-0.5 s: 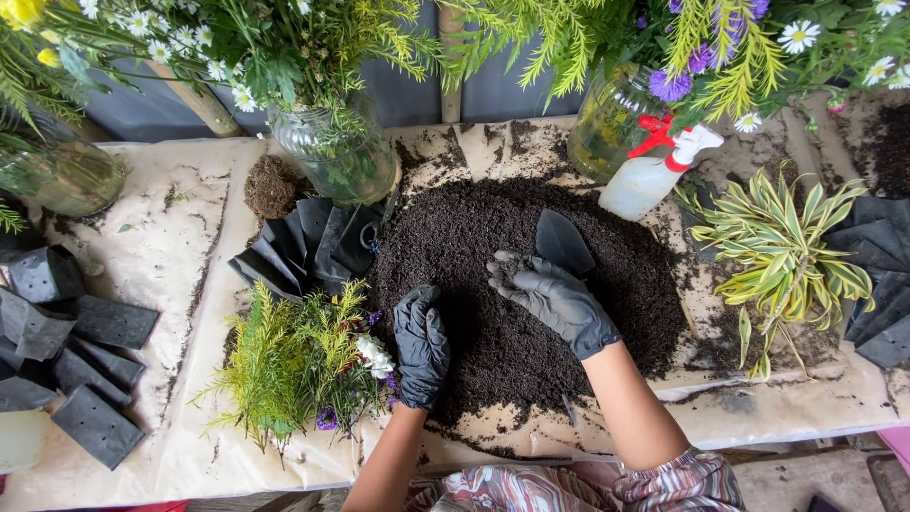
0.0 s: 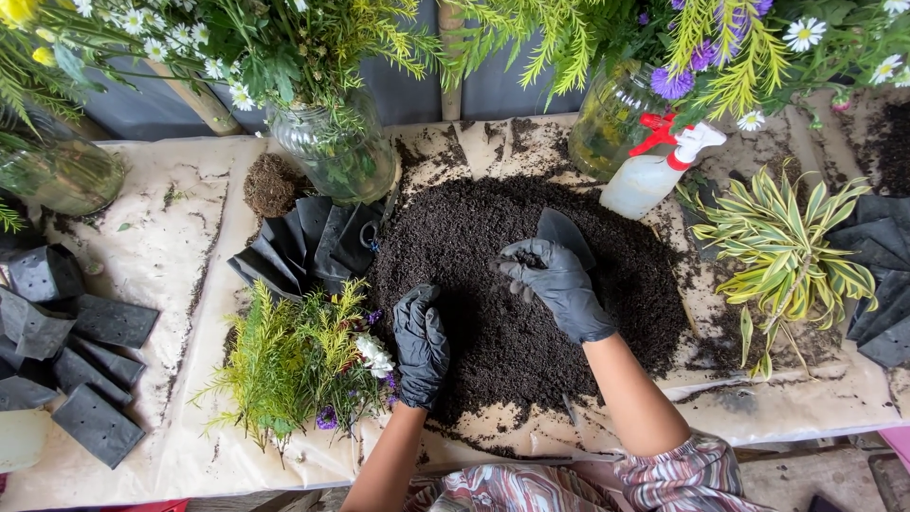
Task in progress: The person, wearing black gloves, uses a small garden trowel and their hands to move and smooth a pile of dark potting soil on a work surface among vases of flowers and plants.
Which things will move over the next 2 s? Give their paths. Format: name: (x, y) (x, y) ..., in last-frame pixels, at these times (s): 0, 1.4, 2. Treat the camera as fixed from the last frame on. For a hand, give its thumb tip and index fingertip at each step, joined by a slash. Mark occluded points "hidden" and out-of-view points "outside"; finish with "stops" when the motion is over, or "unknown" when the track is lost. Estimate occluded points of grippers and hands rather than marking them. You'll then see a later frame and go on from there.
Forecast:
small dark garden trowel: (567, 240) (568, 255) (546, 293)
right hand: (517, 261)/(501, 253) (566, 294)/(580, 276) (565, 349)/(562, 315)

